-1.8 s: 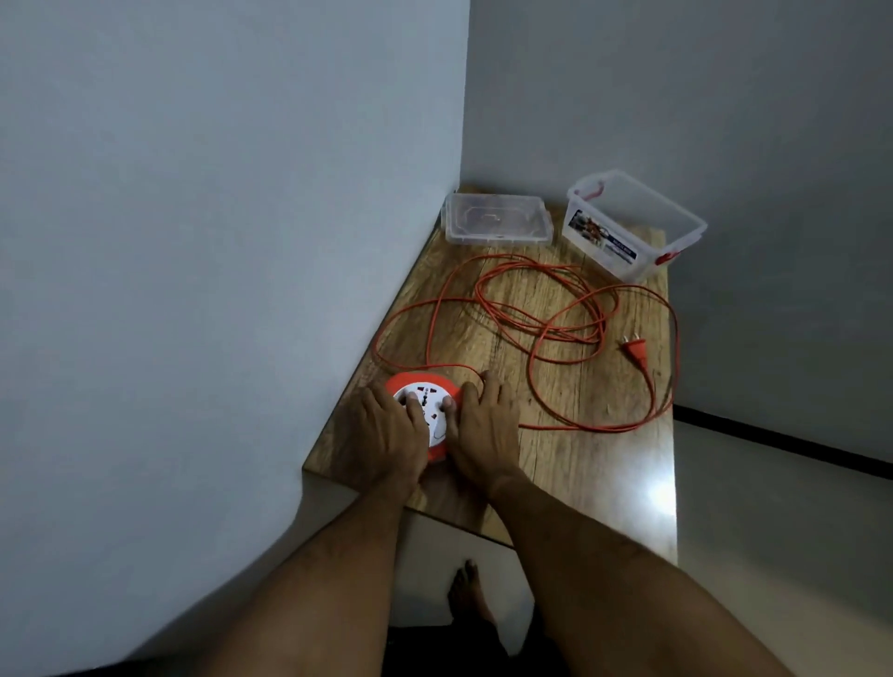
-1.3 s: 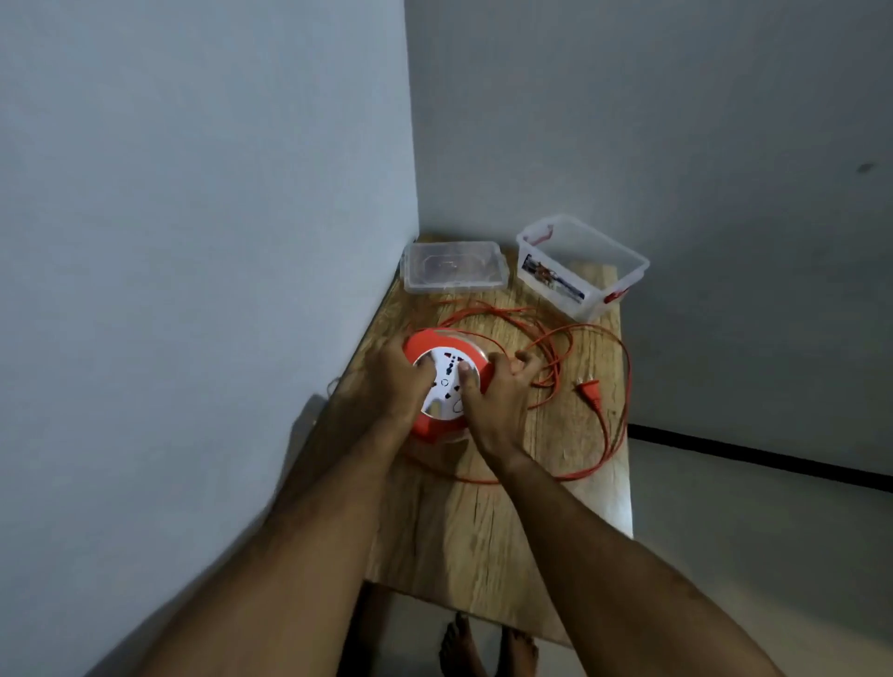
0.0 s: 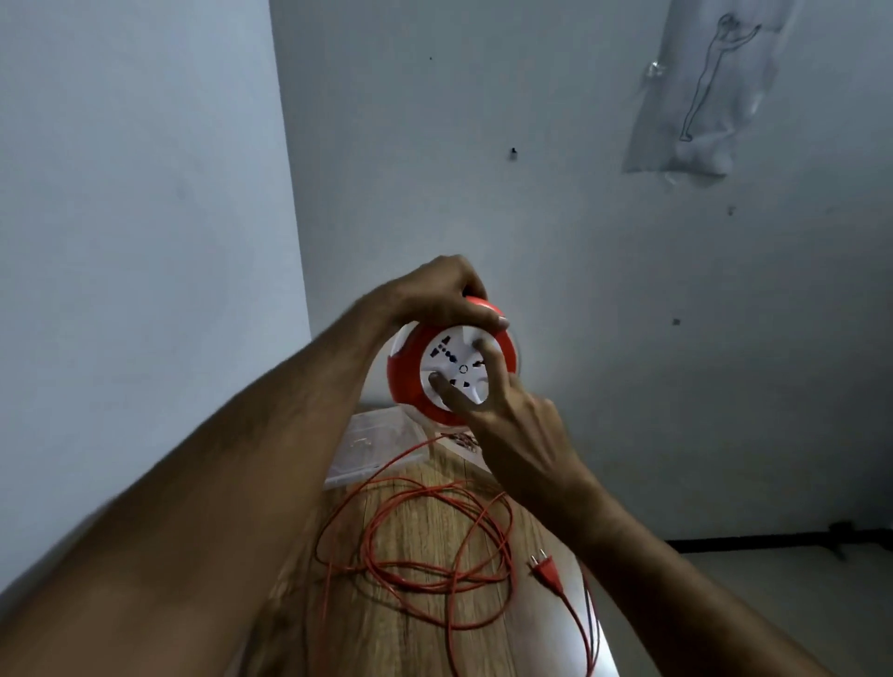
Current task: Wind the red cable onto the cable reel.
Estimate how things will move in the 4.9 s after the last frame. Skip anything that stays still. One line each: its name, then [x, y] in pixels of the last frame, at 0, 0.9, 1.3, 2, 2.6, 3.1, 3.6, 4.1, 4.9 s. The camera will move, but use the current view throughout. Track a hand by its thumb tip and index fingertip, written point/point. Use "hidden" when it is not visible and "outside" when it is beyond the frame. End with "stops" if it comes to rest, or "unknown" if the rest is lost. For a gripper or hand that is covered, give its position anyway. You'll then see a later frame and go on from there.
red and white extension cable reel: [455, 364] [461, 451] [443, 447] [449, 445] [458, 438] [456, 437] [460, 436] [460, 438] [461, 422]
red cable with plug: [440, 551] [448, 586] [445, 586] [452, 585] [450, 577] [464, 578] [463, 580] [460, 578] [479, 572]
left hand: [507, 320]/[482, 321] [506, 402]/[482, 404] [483, 399]/[464, 402] [489, 395]/[470, 396] [488, 386]/[471, 386] [495, 387]/[477, 390] [499, 384]/[481, 384] [494, 389]/[476, 390] [499, 373]/[481, 374]
right hand: [476, 414]/[447, 365] [447, 438]/[483, 424] [462, 447]/[475, 441] [456, 478]/[438, 432] [468, 428]/[475, 440] [478, 478]/[448, 435] [445, 447]/[465, 407] [467, 428]/[480, 438] [472, 447]/[450, 401]

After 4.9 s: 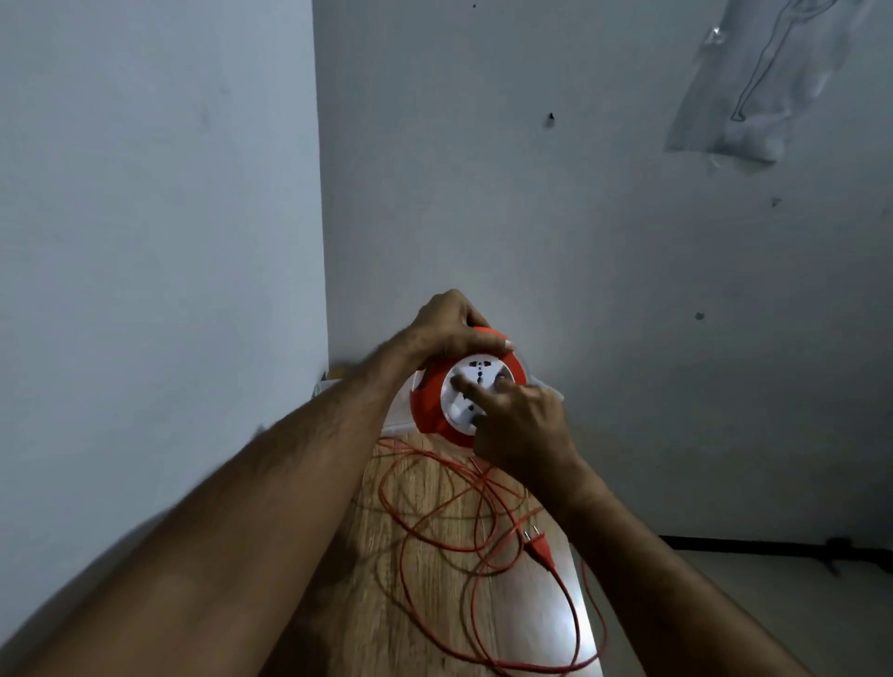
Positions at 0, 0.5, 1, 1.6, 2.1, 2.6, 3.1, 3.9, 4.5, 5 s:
red and white extension cable reel: [469, 389] [493, 360] [493, 364] [485, 380] [492, 389] [493, 376] [496, 378] [497, 367] [491, 379] [500, 377]
left hand: [512, 344]/[494, 344] [532, 310]/[512, 304] [528, 313]/[510, 312] [530, 332]/[510, 332] [534, 343]/[512, 334] [531, 326]/[512, 326] [539, 331]/[518, 330] [536, 319]/[516, 318] [540, 332]/[520, 330] [548, 331]/[526, 323]
right hand: [477, 415]/[460, 368] [490, 337]/[510, 359] [509, 375]/[513, 359] [488, 406]/[473, 363] [500, 365]/[511, 394] [496, 416]/[477, 386] [490, 402]/[490, 355] [500, 381]/[502, 353] [497, 403]/[478, 361] [514, 350]/[520, 386]

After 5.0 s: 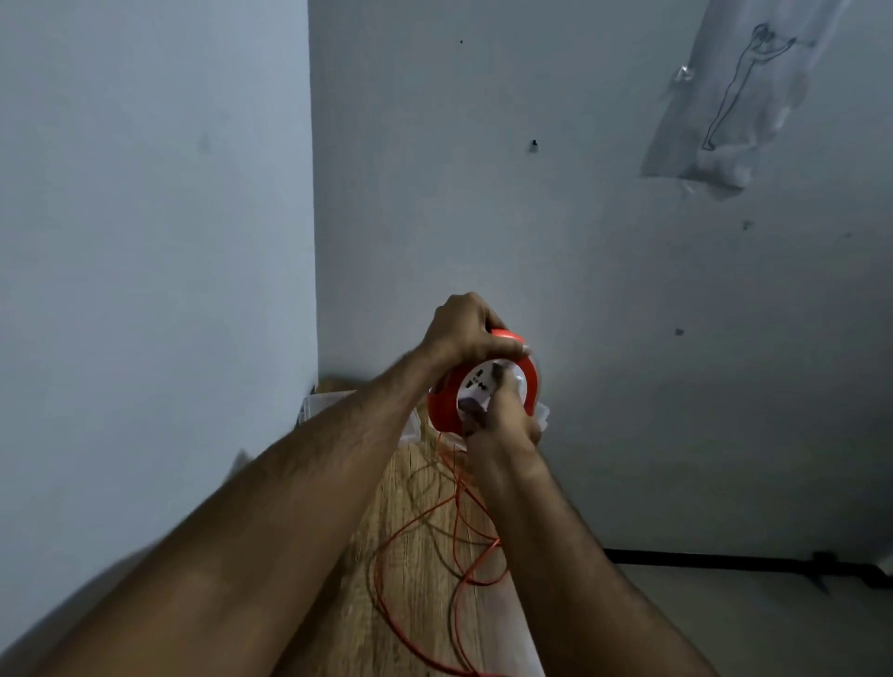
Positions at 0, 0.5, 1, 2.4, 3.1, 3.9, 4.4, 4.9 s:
red cable with plug: [458, 537] [471, 545] [474, 541] [483, 543] [462, 545] [481, 541] [462, 540] [483, 537]
left hand: [530, 345]/[509, 337] [510, 336]/[493, 335] [517, 342]/[498, 337] [521, 348]/[502, 343] [522, 346]/[503, 340] [521, 339]/[501, 335] [522, 358]/[502, 351] [505, 332]/[488, 329]
right hand: [498, 363]/[504, 398] [483, 417]/[467, 394] [475, 410]/[477, 364] [482, 422]/[468, 381] [498, 373]/[508, 399] [478, 410]/[472, 363] [497, 370]/[502, 406] [489, 425]/[462, 382]

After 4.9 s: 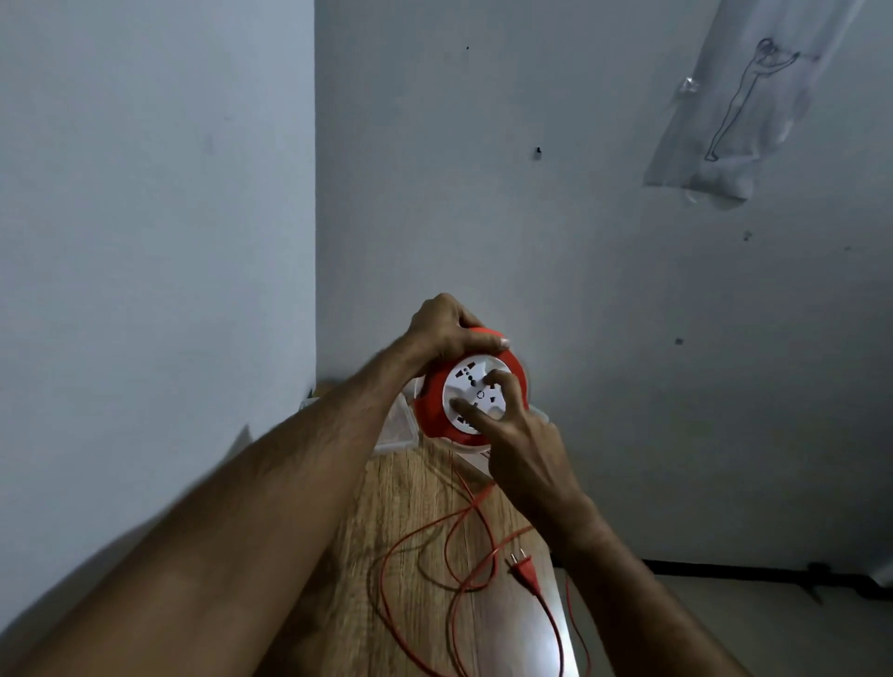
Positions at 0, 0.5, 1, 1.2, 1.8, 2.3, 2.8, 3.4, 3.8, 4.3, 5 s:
red and white extension cable reel: [472, 388] [471, 395] [477, 400] [471, 393] [466, 399] [477, 384] [488, 381] [481, 392] [486, 375] [475, 383] [471, 383]
red cable with plug: [481, 551] [479, 551] [456, 567] [464, 569] [483, 555] [483, 557] [471, 562] [489, 545] [471, 566] [475, 561] [491, 549]
left hand: [506, 342]/[489, 338] [514, 349]/[494, 343] [523, 361]/[501, 353] [511, 347]/[492, 344] [507, 354]/[490, 352] [521, 338]/[500, 334] [520, 334]/[502, 329] [525, 345]/[507, 341] [525, 326]/[502, 321] [507, 334]/[491, 331] [516, 336]/[497, 334]
right hand: [489, 436]/[463, 392] [463, 416]/[470, 371] [497, 375]/[479, 406] [488, 382]/[502, 382] [480, 433]/[453, 389] [459, 377]/[499, 358] [499, 370]/[500, 391] [484, 424]/[471, 376] [479, 361]/[514, 365] [489, 380]/[505, 370] [479, 422]/[465, 369]

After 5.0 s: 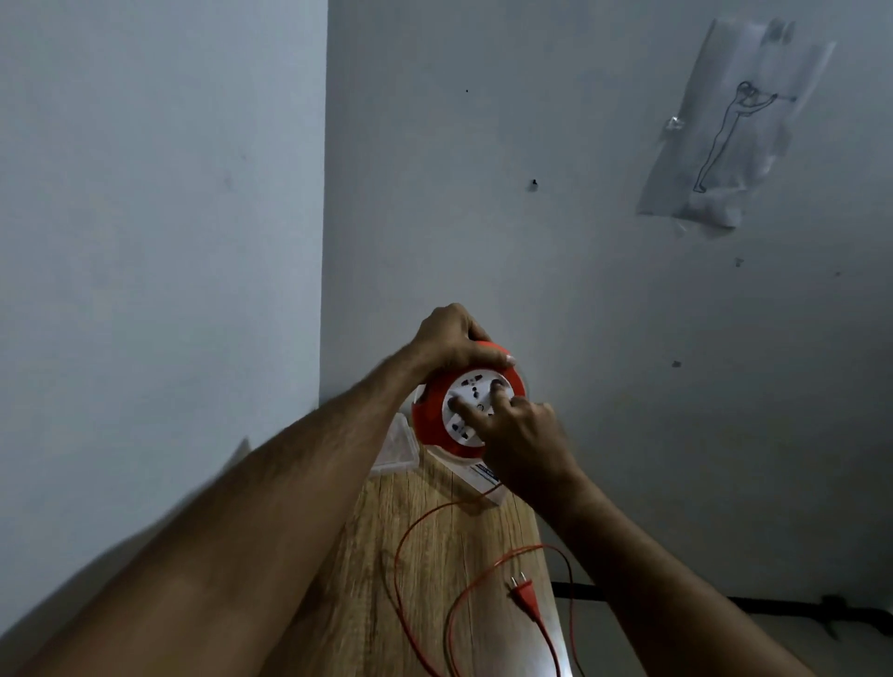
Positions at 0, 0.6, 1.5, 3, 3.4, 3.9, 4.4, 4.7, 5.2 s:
red cable with plug: [488, 567] [474, 599] [509, 575] [539, 575] [480, 582] [429, 569] [454, 550] [453, 547] [420, 562]
right hand: [478, 440]/[464, 389] [497, 384]/[499, 426] [478, 439]/[461, 398] [483, 436]/[466, 392] [470, 387]/[510, 375] [484, 386]/[506, 391] [490, 437]/[468, 394] [467, 422]/[472, 374] [505, 370]/[506, 416]

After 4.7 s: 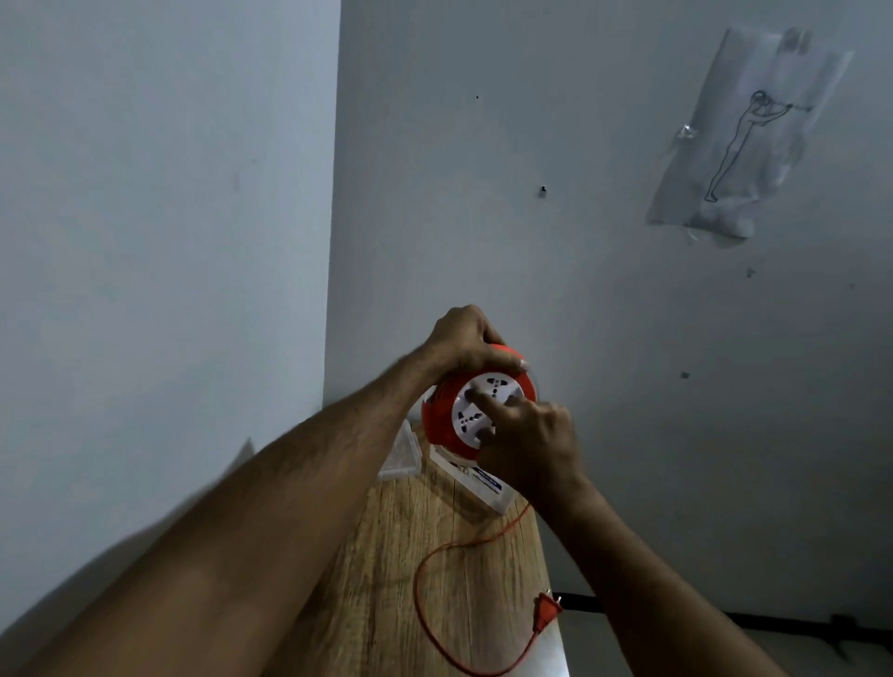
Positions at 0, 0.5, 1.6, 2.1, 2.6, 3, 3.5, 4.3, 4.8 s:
red cable with plug: [453, 558] [420, 573] [444, 557] [486, 570] [535, 585] [537, 582] [517, 572] [495, 519] [497, 531]
left hand: [524, 362]/[507, 357] [536, 368]/[516, 359] [525, 364]/[505, 361] [533, 362]/[512, 358] [522, 354]/[506, 351] [523, 364]/[508, 362] [528, 363]/[512, 360] [520, 360]/[503, 358] [514, 379]/[500, 376]
right hand: [471, 431]/[476, 382] [509, 379]/[509, 425] [474, 437]/[471, 385] [492, 388]/[512, 406] [480, 403]/[490, 389] [492, 457]/[470, 407] [472, 426]/[488, 379] [485, 410]/[500, 390] [487, 467]/[456, 424]

